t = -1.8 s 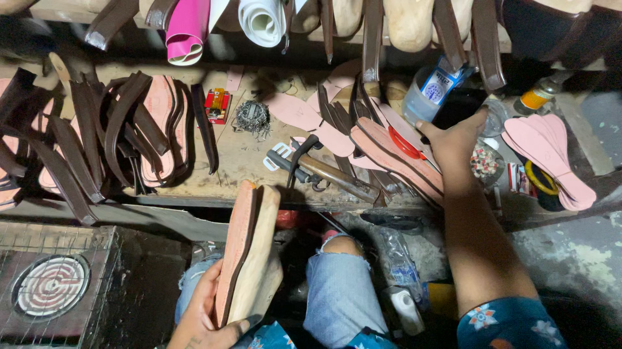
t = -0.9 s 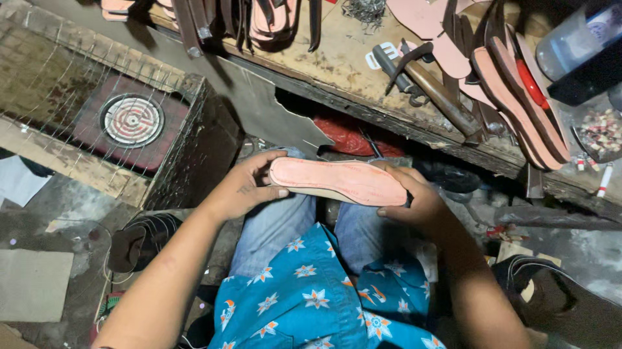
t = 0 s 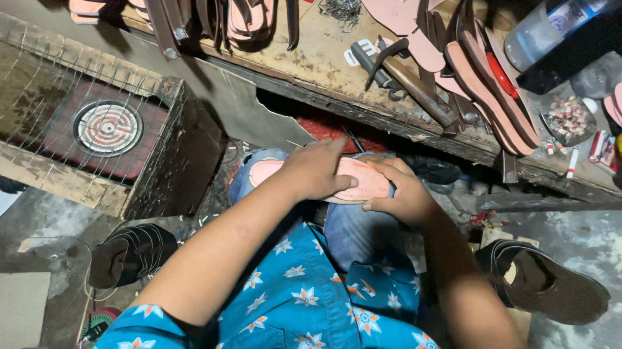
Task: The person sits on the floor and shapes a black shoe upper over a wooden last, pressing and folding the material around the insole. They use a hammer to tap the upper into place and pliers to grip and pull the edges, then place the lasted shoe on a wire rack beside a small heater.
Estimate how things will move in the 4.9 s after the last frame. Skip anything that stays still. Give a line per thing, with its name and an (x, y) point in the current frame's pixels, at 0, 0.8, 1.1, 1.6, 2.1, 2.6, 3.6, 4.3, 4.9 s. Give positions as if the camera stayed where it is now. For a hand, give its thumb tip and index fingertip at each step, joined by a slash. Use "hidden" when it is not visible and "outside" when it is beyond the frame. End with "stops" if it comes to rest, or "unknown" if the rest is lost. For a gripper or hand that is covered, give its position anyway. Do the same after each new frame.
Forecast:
wooden shoe last with pink insole: (321, 181) (326, 173) (319, 203) (307, 208) (313, 209) (314, 166) (319, 172) (312, 164) (308, 160)
left hand: (355, 185)/(344, 141) (343, 204)/(370, 148) (319, 211)/(356, 178) (283, 152)/(339, 174) (302, 197)/(345, 178) (341, 199)/(359, 146) (356, 203)/(371, 169) (347, 187)/(365, 159) (345, 183)/(357, 149)
right hand: (368, 210)/(368, 165) (382, 195)/(388, 149) (370, 155)/(370, 123) (351, 162)/(346, 141) (341, 174)/(337, 136) (388, 189)/(387, 165) (381, 201)/(384, 182) (346, 40)/(347, 33) outside

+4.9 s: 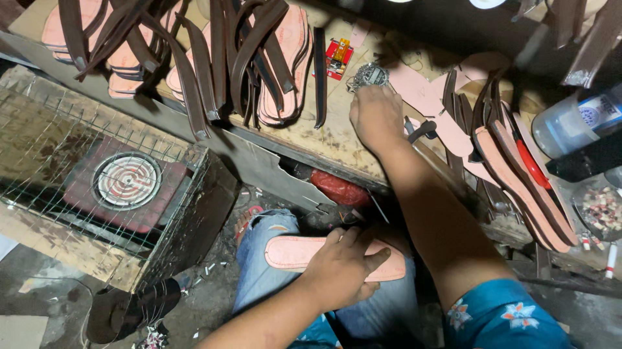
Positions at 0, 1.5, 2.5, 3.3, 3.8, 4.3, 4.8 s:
wooden shoe last with pink insole: (333, 258) (346, 279) (350, 278) stops
wooden-handled hammer: (435, 160) (435, 160) (435, 164) (436, 304) (440, 302) (452, 319) (450, 272)
left hand: (372, 289)/(386, 252) (390, 314)/(394, 278) (389, 311)/(392, 276) (390, 312)/(391, 277) (390, 312)/(391, 277) (392, 310)/(393, 273) (378, 317)/(393, 273)
right hand: (347, 95)/(352, 91) (402, 288)/(407, 284) (449, 206)/(467, 180) (444, 341)/(449, 342) (447, 340)/(449, 335) (443, 348)/(455, 337) (468, 318)/(473, 291)

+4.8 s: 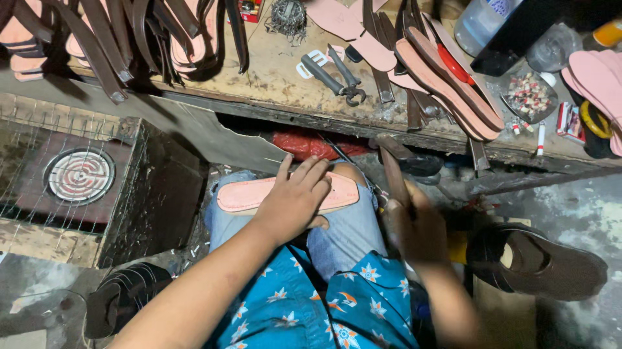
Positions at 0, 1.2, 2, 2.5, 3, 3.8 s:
wooden shoe last with pink insole: (288, 195) (218, 235) (237, 212) outside (3, 299) outside
wooden-handled hammer: (396, 182) (333, 79) (341, 85) stops
left hand: (321, 226)/(324, 181) (211, 205)/(215, 180) (197, 283)/(216, 247) outside outside/(5, 311) outside
right hand: (394, 201)/(398, 180) (320, 104)/(333, 72) (275, 149)/(273, 145) (314, 181)/(315, 171) (338, 174)/(347, 173) (320, 165)/(326, 161)

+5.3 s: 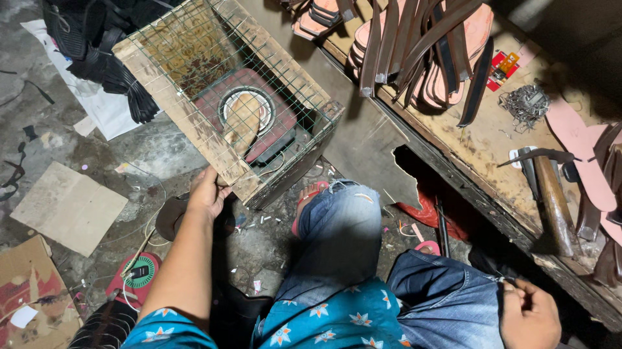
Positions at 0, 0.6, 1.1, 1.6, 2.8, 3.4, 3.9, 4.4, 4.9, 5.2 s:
wooden shoe last with pink insole: (241, 126) (140, 194) (418, 269) (430, 282) (421, 270) (473, 313) stops
left hand: (220, 144)/(229, 147) (130, 229)/(140, 204) (374, 276)/(380, 257) (395, 294)/(410, 261) (387, 269)/(391, 233) outside outside/(507, 301) outside outside outside
right hand: (507, 277)/(515, 279) (516, 285)/(525, 281) outside outside outside outside outside outside outside outside

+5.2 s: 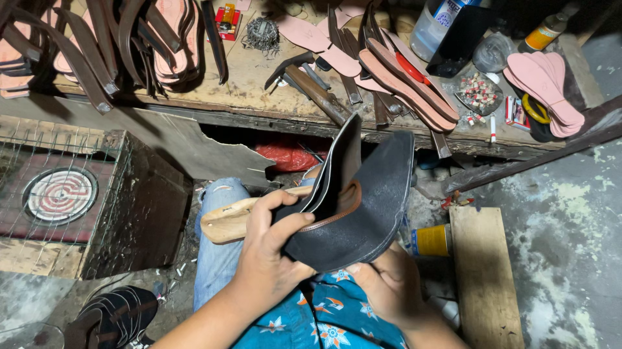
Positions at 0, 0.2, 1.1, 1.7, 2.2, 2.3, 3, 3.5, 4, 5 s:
black shoe upper with brown trim: (352, 211) (319, 207) (238, 191) (333, 222) (328, 214) (327, 206) (333, 191) (363, 207) (354, 232) (297, 221)
black shoe upper with brown trim: hidden hidden hidden hidden hidden hidden hidden hidden (371, 152) (556, 272)
nested bunch of black shoe uppers: (364, 233) (368, 222) (374, 209) (396, 212) (545, 212) (544, 242) (513, 250) stops
left hand: (330, 259)/(307, 214) (309, 263)/(270, 203) (251, 247)/(185, 211) (318, 304)/(289, 210) (314, 265)/(302, 197) (318, 263)/(304, 194) (333, 242)/(320, 187) (316, 224)/(316, 194) (310, 204)/(333, 206) (270, 213)/(294, 215)
right hand: (352, 264)/(343, 249) (367, 262)/(358, 243) (389, 260)/(390, 229) (372, 269)/(379, 213) (501, 230)/(524, 226) (490, 236)/(504, 238) (411, 230)/(405, 222) (386, 235)/(377, 216) (391, 239)/(383, 213) (508, 261)/(543, 256)

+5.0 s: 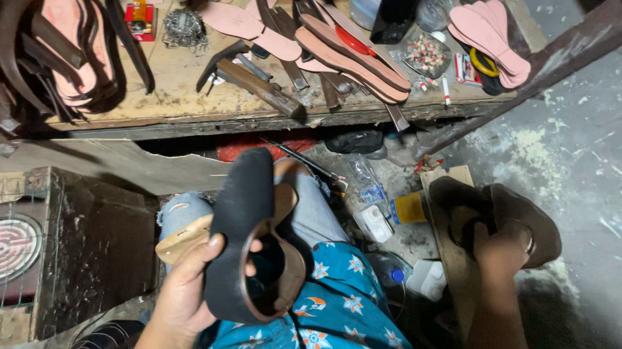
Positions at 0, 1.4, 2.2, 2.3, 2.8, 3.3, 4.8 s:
wooden shoe last with pink insole: (204, 235) (204, 235) (204, 235) (204, 235) (222, 233) (227, 243) (202, 237)
black shoe upper with brown trim: (251, 238) outside outside outside (56, 213) (12, 233) outside
black shoe upper with brown trim: (523, 225) hidden hidden hidden (472, 236) (472, 236) hidden
left hand: (216, 238)/(247, 232) outside outside (10, 337)/outside (57, 296)/(47, 273) (28, 328)/(13, 297) outside
right hand: (477, 222)/(509, 211) (277, 148)/(273, 151) (283, 172)/(283, 164) (290, 172)/(289, 164) (290, 207)/(290, 185) (282, 229)/(277, 206) (264, 206)/(260, 185)

